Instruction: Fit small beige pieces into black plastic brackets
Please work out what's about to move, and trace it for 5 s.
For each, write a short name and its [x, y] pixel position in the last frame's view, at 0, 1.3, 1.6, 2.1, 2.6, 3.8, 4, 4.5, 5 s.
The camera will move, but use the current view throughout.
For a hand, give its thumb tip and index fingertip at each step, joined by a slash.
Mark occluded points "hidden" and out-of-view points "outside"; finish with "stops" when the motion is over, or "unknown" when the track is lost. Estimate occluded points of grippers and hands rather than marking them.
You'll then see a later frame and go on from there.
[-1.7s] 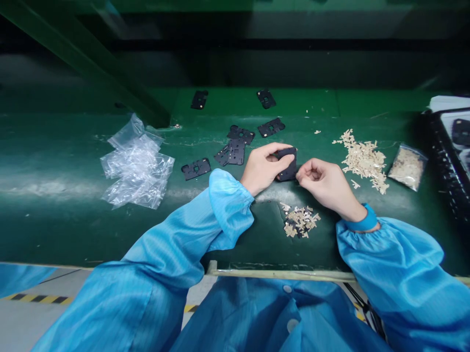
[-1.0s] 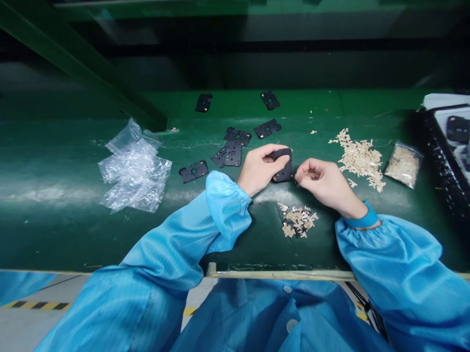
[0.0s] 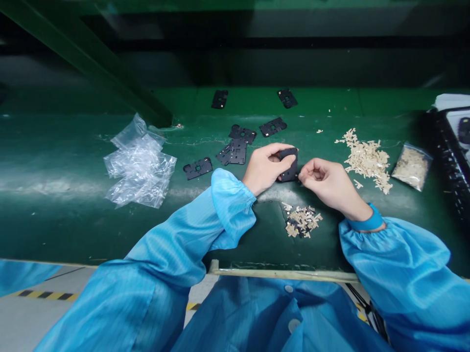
black plastic bracket: [288, 164] [289, 164] [289, 163] [290, 160] [293, 161] [293, 156] [291, 155] [290, 158] [289, 158]
left hand: [293, 158]/[295, 151] [297, 156]/[296, 150] [297, 155]/[296, 148] [294, 150]/[292, 144] [296, 152]/[295, 147] [297, 147]/[290, 143] [294, 145]/[288, 143] [295, 148]/[287, 146] [293, 148]/[281, 150]
right hand: [300, 181]/[301, 179] [299, 178]/[301, 178] [298, 174]/[300, 177] [303, 167]/[306, 173] [302, 170]/[305, 177] [296, 175]/[300, 175] [306, 168]/[306, 168] [298, 170]/[304, 169] [301, 170]/[304, 158]

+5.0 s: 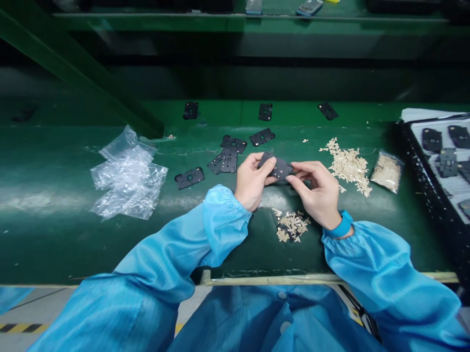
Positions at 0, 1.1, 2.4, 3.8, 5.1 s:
black plastic bracket: [276, 167] [279, 173] [278, 113] [370, 107] [370, 107]
black plastic bracket: [265, 111] [265, 111] [265, 111] [273, 164] [276, 162]
small beige piece: hidden hidden hidden [288, 202] [295, 176]
left hand: [280, 157]/[271, 159] [287, 162]/[276, 165] [290, 116]/[287, 116] [280, 149]/[279, 148] [291, 168]/[286, 152]
right hand: [289, 177]/[291, 166] [290, 173]/[295, 174] [295, 169]/[292, 173] [288, 201]/[292, 203] [294, 175]/[297, 178]

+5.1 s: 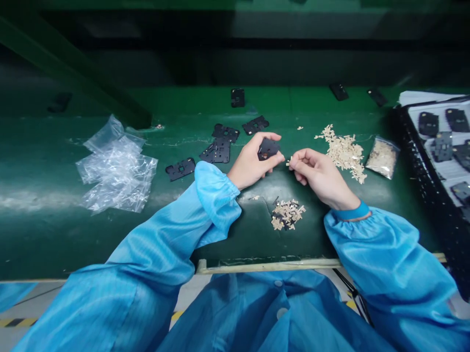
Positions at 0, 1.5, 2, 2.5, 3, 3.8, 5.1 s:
right hand: [288, 162]/[291, 166] [285, 160]/[288, 164] [286, 162]/[288, 165] [284, 163]/[287, 163] [285, 159]/[288, 160] [288, 161]/[289, 163] [302, 150]/[304, 152]

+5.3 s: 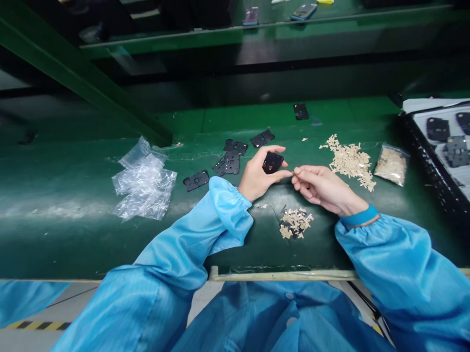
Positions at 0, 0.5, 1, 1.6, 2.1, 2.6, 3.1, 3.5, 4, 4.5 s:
black plastic bracket: [272, 162] [274, 161] [282, 166] stops
small beige piece: [294, 173] [294, 172] [292, 177] [291, 181] [290, 182] [291, 181] [291, 181] hidden hidden hidden
left hand: [293, 174]/[283, 151] [290, 167]/[282, 149] [285, 163]/[282, 163] [285, 166]/[285, 163] [283, 165]/[285, 164] [285, 165]/[286, 163] [289, 164]/[286, 162] stops
right hand: [292, 171]/[294, 180] [293, 174]/[299, 178] [295, 183]/[297, 182] [294, 185]/[298, 184] [292, 185]/[294, 184] [292, 183]/[295, 183] [292, 182]/[295, 182] [292, 181]/[295, 183] stops

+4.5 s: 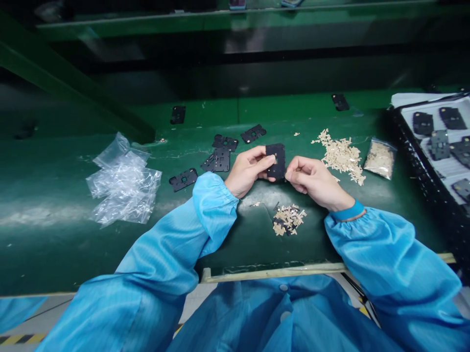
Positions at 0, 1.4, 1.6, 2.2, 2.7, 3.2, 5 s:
black plastic bracket: [275, 161] [269, 154] [272, 157] [273, 158] [271, 157] [270, 157] [355, 88]
left hand: [279, 158]/[276, 159] [276, 152]/[266, 151] [277, 155]/[265, 151] [279, 156]/[265, 155] [277, 155]/[261, 158] [277, 155]/[262, 157] [268, 149]/[269, 153]
right hand: [284, 175]/[290, 178] [289, 160]/[290, 165] [294, 155]/[295, 164] [293, 162]/[298, 168] [291, 160]/[297, 168] [297, 152]/[293, 161] [286, 160]/[289, 157]

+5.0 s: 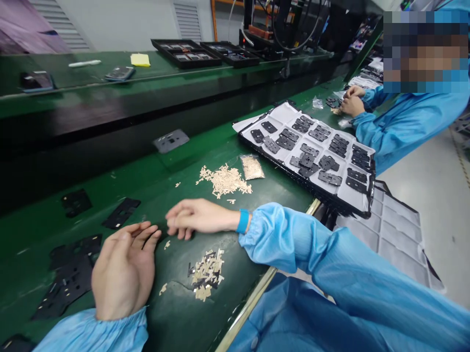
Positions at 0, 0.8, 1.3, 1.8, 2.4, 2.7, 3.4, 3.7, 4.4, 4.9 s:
black plastic bracket: [76, 202] [76, 202] [120, 184] [91, 186] [180, 208] [182, 202] [180, 204] [186, 204] stops
small beige piece: hidden hidden hidden hidden hidden [184, 267] [170, 232] [170, 229] [165, 232] [175, 231]
left hand: [137, 226]/[143, 228] [145, 228]/[144, 224] [110, 194]/[104, 191] [96, 185]/[93, 183] [151, 224]/[145, 226] [148, 220]/[144, 223] [146, 223]/[142, 224] [160, 226]/[155, 224] [170, 227]/[157, 226] [171, 229]/[159, 226]
right hand: [165, 224]/[166, 219] [168, 232]/[168, 234] [169, 233]/[171, 236] [170, 230]/[170, 233] [168, 237]/[175, 236] [184, 268]/[187, 266] [167, 231]/[177, 229] [168, 226]/[171, 221] [171, 229]/[163, 234] [176, 234]/[182, 230]

